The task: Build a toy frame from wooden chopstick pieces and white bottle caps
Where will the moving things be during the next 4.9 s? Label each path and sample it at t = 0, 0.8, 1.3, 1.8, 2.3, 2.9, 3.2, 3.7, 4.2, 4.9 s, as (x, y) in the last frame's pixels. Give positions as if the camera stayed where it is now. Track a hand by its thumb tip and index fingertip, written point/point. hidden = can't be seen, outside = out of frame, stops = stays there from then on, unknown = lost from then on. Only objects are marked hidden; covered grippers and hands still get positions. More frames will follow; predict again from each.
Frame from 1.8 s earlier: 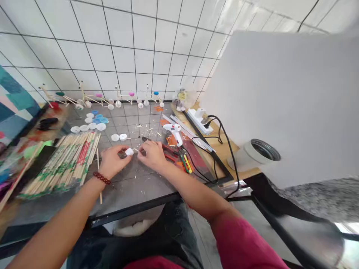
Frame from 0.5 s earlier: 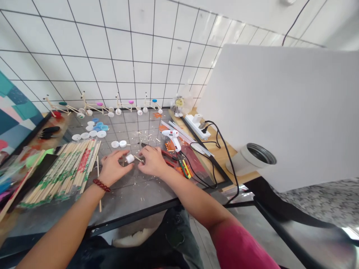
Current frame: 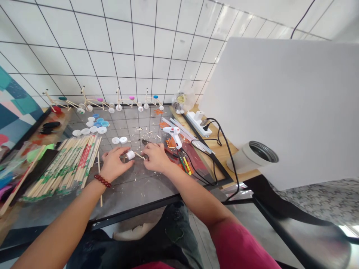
left hand: (131, 160)/(131, 150) (132, 159)/(130, 150) (131, 159)/(131, 152) (131, 160)/(130, 150) (131, 160)/(130, 151) (130, 160)/(130, 151) (131, 160)/(130, 151) (132, 153)/(129, 148) (111, 141)/(109, 141) (116, 149)/(122, 145)
right hand: (146, 160)/(142, 158) (144, 161)/(141, 158) (144, 161)/(141, 159) (144, 156)/(142, 153) (138, 161)/(140, 158) (139, 161)/(141, 158) (139, 161)/(140, 157) (156, 140)/(152, 138) (163, 135)/(157, 132) (146, 141)/(142, 140)

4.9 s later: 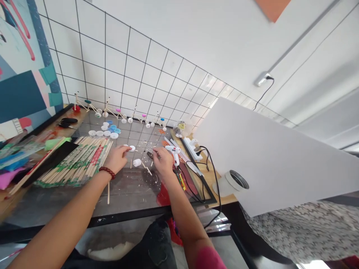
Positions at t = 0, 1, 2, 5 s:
short chopstick piece: (131, 163) (124, 176) (131, 177) (131, 177)
left hand: (127, 155)/(132, 152) (117, 171)/(120, 174) (132, 160)/(134, 158) unknown
right hand: (154, 153)/(150, 151) (146, 164)/(142, 163) (140, 172)/(140, 173) (151, 169)/(151, 169)

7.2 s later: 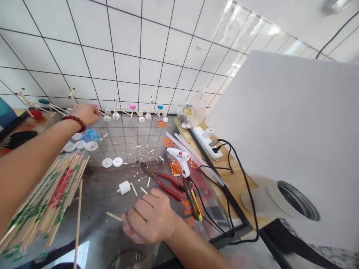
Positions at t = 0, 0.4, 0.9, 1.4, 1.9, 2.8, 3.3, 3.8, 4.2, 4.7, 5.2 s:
short chopstick piece: (105, 136) (113, 142) (83, 219) hidden hidden hidden hidden hidden hidden (108, 228) hidden
right hand: (123, 213)/(135, 217) (125, 207)/(136, 212) (136, 185)/(143, 190) (143, 173)/(148, 179) (143, 170)/(146, 173) (143, 173)/(143, 172) (144, 173)/(143, 173) (138, 192)/(135, 180) (134, 198)/(136, 186) (147, 179)/(141, 174) (148, 177)/(141, 172)

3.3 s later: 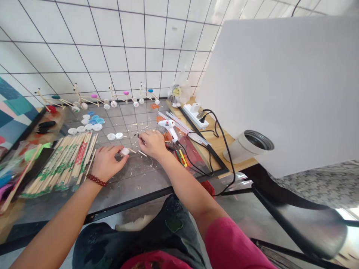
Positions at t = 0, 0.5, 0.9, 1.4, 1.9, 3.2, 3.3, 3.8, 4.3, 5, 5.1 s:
short chopstick piece: (114, 160) (114, 160) (114, 160) (114, 160) (114, 160) (114, 160) (114, 160) (124, 158) (125, 162) stops
short chopstick piece: hidden hidden hidden (113, 150) hidden hidden hidden hidden hidden (106, 157) (106, 158)
left hand: (126, 155)/(124, 150) (125, 154)/(124, 149) (125, 156)/(124, 148) (108, 150)/(108, 151) (106, 146)/(110, 139) (111, 154)/(112, 153) (109, 153)/(112, 154) (120, 156)/(123, 159) (117, 155)/(117, 153) (116, 158)/(117, 157) (115, 157)/(116, 156)
right hand: (140, 140)/(140, 141) (137, 154)/(134, 146) (135, 158)/(136, 151) (143, 144)/(138, 142) (144, 143)/(138, 140) (139, 140)/(136, 139) (139, 141)/(135, 140) (126, 163)/(129, 160) (126, 167)/(132, 167) (141, 140)/(145, 145) (143, 141)/(145, 144)

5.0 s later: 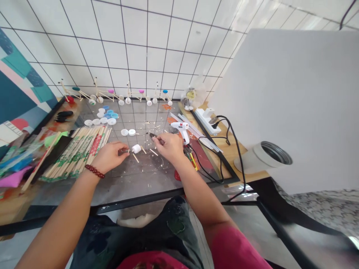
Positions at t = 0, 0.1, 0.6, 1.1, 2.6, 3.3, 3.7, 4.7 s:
left hand: (127, 154)/(128, 152) (126, 153)/(127, 152) (134, 150)/(135, 138) (136, 150)/(136, 144) stops
right hand: (154, 139)/(156, 144) (156, 140)/(157, 143) (157, 141)/(156, 142) (151, 145)/(150, 146) (144, 149)/(143, 148) (144, 148)/(144, 149) (150, 147)/(145, 143) (149, 150)/(146, 152)

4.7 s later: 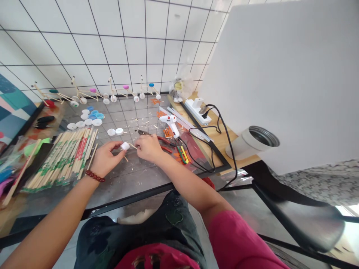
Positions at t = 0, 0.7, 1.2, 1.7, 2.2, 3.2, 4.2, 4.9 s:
long wooden chopstick: (92, 158) (92, 158) (92, 158) (86, 160) (79, 161) (84, 158) (77, 166) (83, 176)
red-handled pliers: (161, 142) (161, 142) (161, 142) (161, 142) (154, 139) (123, 144) (124, 157) (124, 172)
left hand: (125, 150)/(123, 145) (124, 147)/(121, 142) (79, 138)/(76, 136) unknown
right hand: (139, 148)/(136, 149) (140, 145)/(135, 145) (141, 133)/(140, 132) (144, 129)/(143, 131) (161, 146)/(162, 143) (118, 158)/(117, 158) (121, 174)/(121, 171) (118, 186)/(122, 186)

